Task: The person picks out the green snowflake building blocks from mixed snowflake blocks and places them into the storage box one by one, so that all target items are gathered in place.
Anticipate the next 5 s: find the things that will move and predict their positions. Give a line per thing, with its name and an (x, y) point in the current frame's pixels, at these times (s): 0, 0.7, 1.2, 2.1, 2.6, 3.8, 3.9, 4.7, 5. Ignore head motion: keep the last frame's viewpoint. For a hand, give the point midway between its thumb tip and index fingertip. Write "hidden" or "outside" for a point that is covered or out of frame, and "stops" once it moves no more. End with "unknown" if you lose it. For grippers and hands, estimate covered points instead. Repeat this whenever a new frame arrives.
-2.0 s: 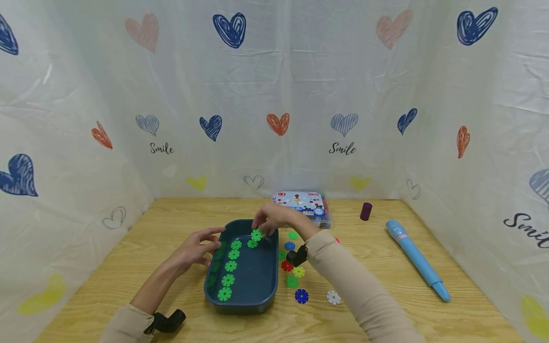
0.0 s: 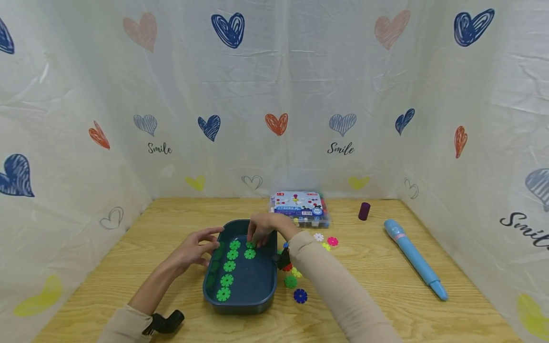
green snowflake block: (291, 281) (291, 281) (291, 281) (291, 281) (291, 281) (293, 281) (294, 281) (296, 269) (297, 262)
right hand: (247, 244) (268, 230) (288, 244) (291, 274) (290, 283) (292, 284) (293, 283) (293, 267) (293, 260)

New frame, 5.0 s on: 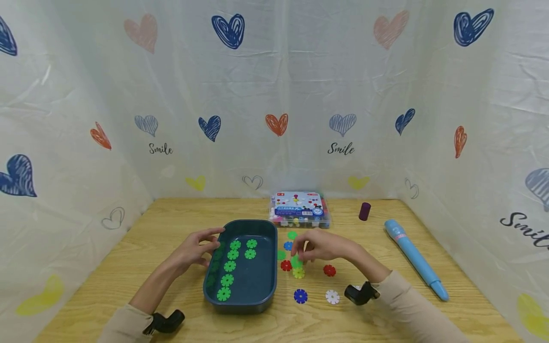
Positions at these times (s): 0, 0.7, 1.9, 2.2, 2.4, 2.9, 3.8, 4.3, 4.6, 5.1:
green snowflake block: (297, 262) (285, 240) (257, 238) (249, 243) (247, 247) (247, 255) (249, 260) stops
right hand: (293, 260) (281, 237) (252, 236) (243, 240) (242, 244) (241, 252) (243, 257) (244, 256) (246, 247) (265, 235)

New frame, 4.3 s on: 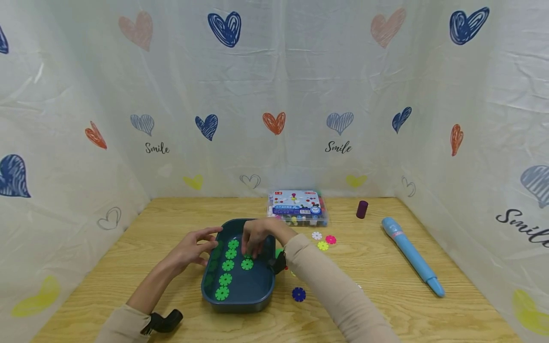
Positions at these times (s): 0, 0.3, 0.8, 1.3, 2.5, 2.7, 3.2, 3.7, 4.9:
green snowflake block: (279, 252) (279, 252) (279, 252) (279, 252) (279, 252) (279, 252) (279, 252) (280, 251) (288, 245)
right hand: (241, 255) (244, 246) (263, 234) (284, 236) (279, 253) (277, 254) (275, 255) (277, 255) (287, 241)

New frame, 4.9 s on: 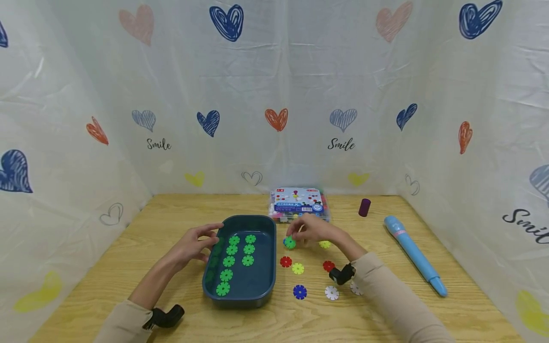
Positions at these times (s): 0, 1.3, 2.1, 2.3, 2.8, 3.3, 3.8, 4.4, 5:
green snowflake block: (290, 243) (270, 233) (248, 245) (244, 249) (242, 257) (239, 262) (245, 267) (245, 271) (246, 272)
right hand: (288, 239) (266, 230) (243, 242) (240, 246) (236, 253) (234, 259) (240, 262) stops

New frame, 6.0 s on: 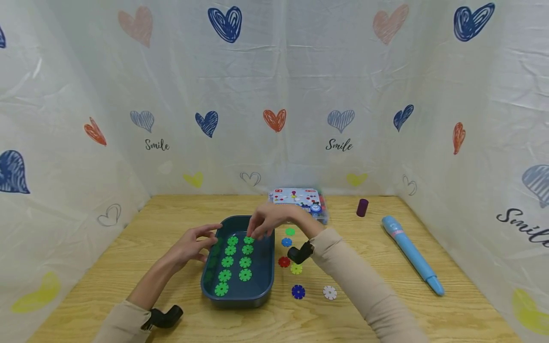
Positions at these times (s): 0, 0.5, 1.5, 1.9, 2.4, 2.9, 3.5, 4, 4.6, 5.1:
green snowflake block: (290, 232) (290, 232) (290, 232) (290, 232) (291, 232) (296, 236) (300, 240) (300, 239) (301, 237) (299, 234)
right hand: (247, 240) (278, 225) (294, 232) (290, 235) (289, 236) (294, 239) (298, 244) (298, 243) (301, 236) (296, 231)

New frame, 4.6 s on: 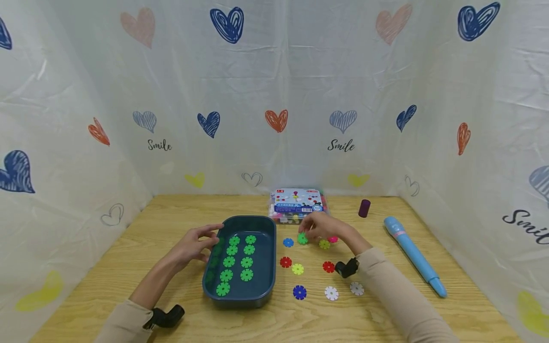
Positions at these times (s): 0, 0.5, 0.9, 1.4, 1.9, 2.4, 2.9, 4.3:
green snowflake block: (303, 238) (300, 234) (296, 231) (284, 232) (267, 241) (256, 257) (251, 272) (246, 286)
right hand: (302, 237) (298, 232) (292, 228) (281, 230) (261, 239) (249, 255) (244, 269) (239, 284)

